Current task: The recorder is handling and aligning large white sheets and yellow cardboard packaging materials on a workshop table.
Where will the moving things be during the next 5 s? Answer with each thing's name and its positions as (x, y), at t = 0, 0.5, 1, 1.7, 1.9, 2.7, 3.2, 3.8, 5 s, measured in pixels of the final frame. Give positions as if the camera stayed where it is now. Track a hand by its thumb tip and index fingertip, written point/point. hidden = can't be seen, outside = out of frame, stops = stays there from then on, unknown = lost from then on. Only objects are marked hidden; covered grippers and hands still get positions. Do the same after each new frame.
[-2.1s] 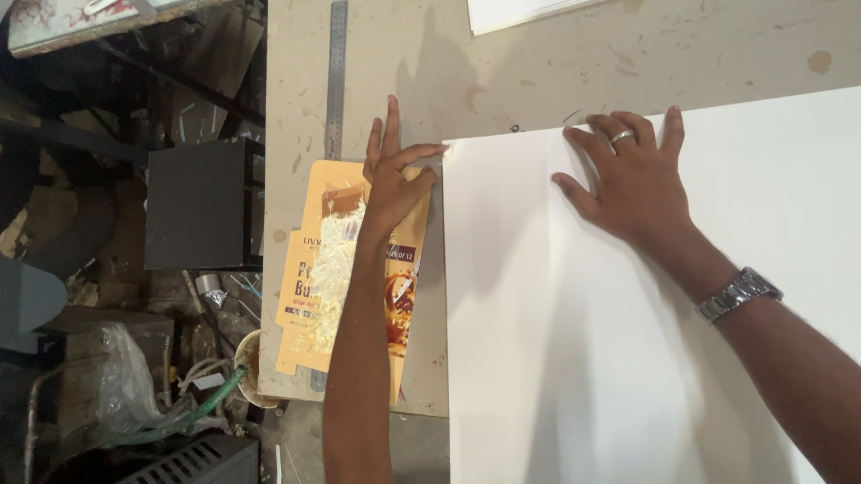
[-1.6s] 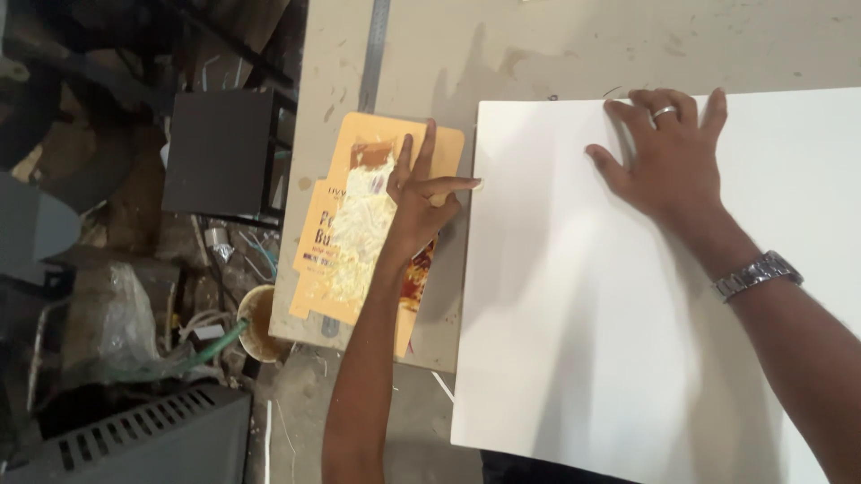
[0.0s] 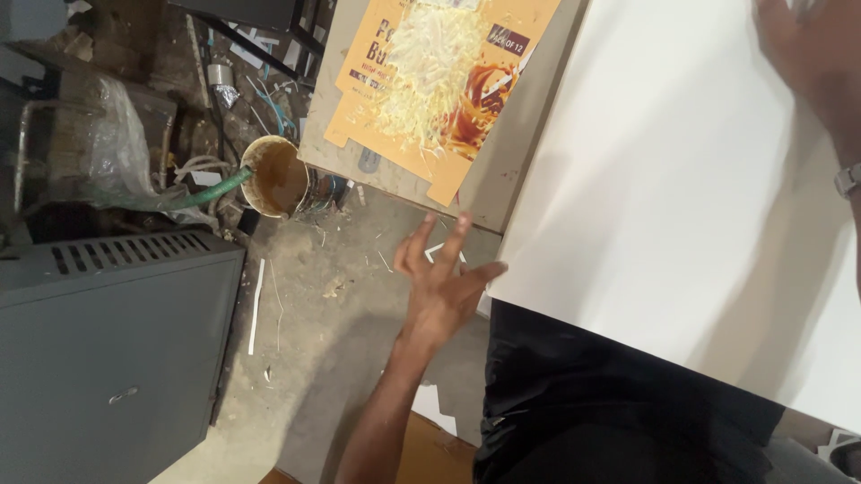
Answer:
large white sheet with printed underside: (753, 175) (753, 175) (753, 175) (753, 175) (753, 175) (753, 175) (753, 175) (807, 196) outside
left hand: (466, 267)/(498, 270) (463, 284)/(489, 275) (471, 254)/(498, 225) outside (544, 17)/outside (523, 337)/(526, 333) (621, 350)/(659, 279) (715, 386)/(793, 358) unknown

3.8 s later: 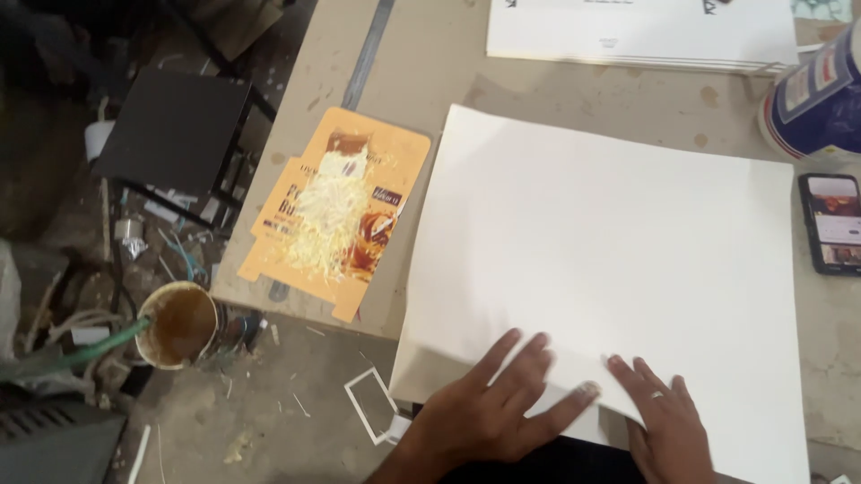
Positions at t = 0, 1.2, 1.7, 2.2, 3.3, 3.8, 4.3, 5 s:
large white sheet with printed underside: (605, 289) (545, 143) (634, 115) (542, 88) (571, 41) (621, 31) (611, 14) hidden
right hand: (630, 410)/(612, 353) (602, 267)/(584, 278) (584, 242)/(575, 241) (540, 183)/(533, 147) (587, 104)/(603, 74) (577, 122)/(588, 97) (575, 119)/(588, 82) (518, 170)/(532, 150)

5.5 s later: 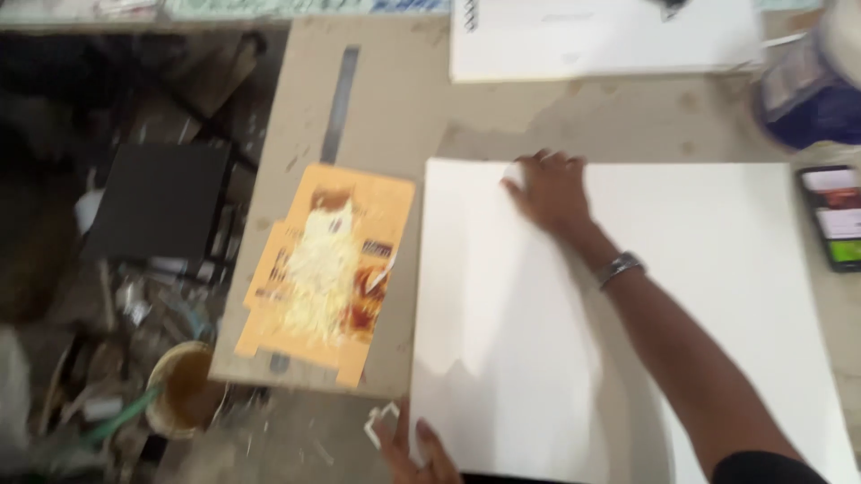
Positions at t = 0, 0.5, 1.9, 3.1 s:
right hand: (507, 187)/(522, 166) (525, 191)/(536, 168) (531, 191)/(533, 178) (517, 194)/(530, 177)

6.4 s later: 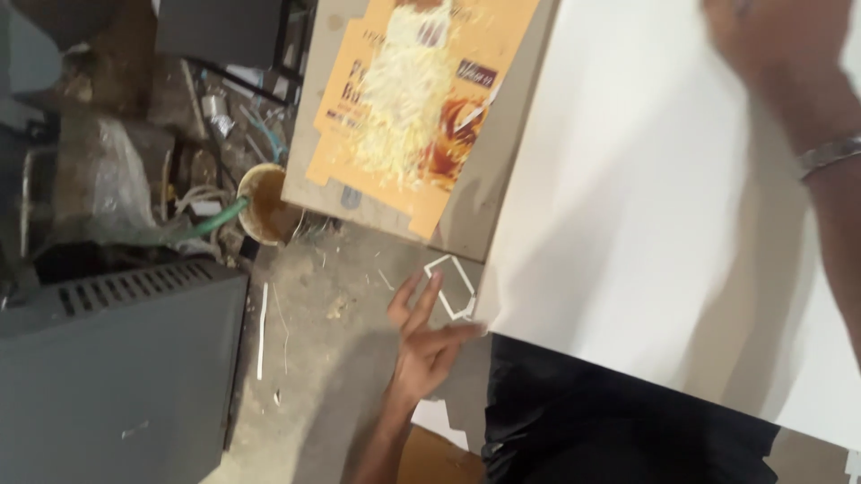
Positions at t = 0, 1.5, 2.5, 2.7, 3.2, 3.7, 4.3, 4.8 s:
large white sheet with printed underside: (747, 202) (747, 202) (747, 202) (747, 202) (747, 202) outside outside outside
left hand: (458, 329)/(481, 323) (494, 240)/(509, 230) unknown

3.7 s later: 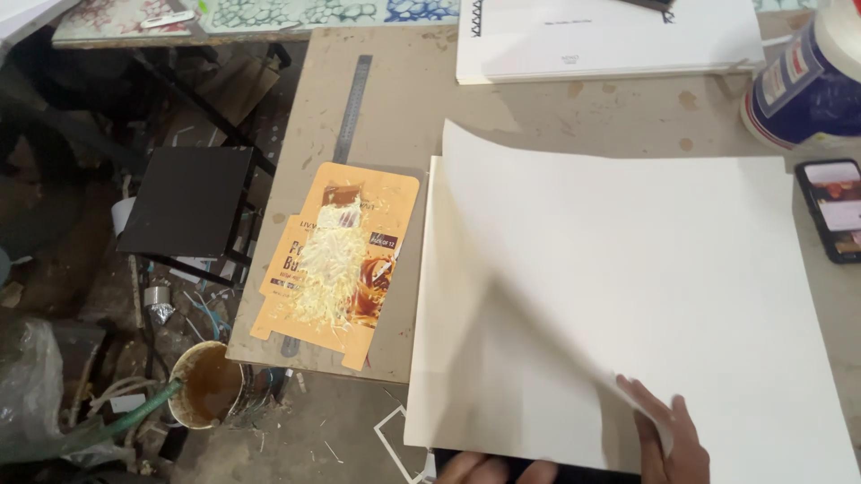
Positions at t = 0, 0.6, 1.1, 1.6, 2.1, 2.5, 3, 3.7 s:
large white sheet with printed underside: (639, 296) (664, 287) (634, 180) (617, 117) (552, 79) (566, 63) outside hidden
left hand: (526, 482)/(537, 447) (489, 383)/(418, 341) (477, 373)/(409, 339) (481, 372)/(419, 340) (483, 388)/(419, 354) (478, 393)/(419, 368) (463, 387)/(429, 366) (474, 364)/(422, 325)
right hand: (632, 415)/(628, 381) (610, 350)/(599, 351) (579, 282)/(576, 270) (578, 137)/(570, 119) (587, 127)/(573, 113) (575, 137)/(570, 106) (573, 116)/(571, 108) (523, 166)/(535, 152)

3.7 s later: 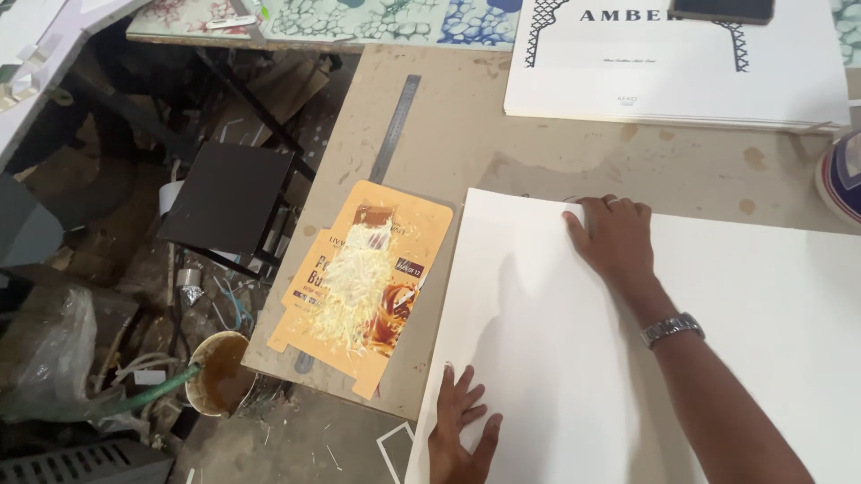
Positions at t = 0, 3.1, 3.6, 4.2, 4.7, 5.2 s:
right hand: (569, 217)/(582, 204) (584, 224)/(596, 204) (582, 236)/(601, 215) (594, 228)/(594, 200) (599, 226)/(603, 207) (593, 227)/(598, 209)

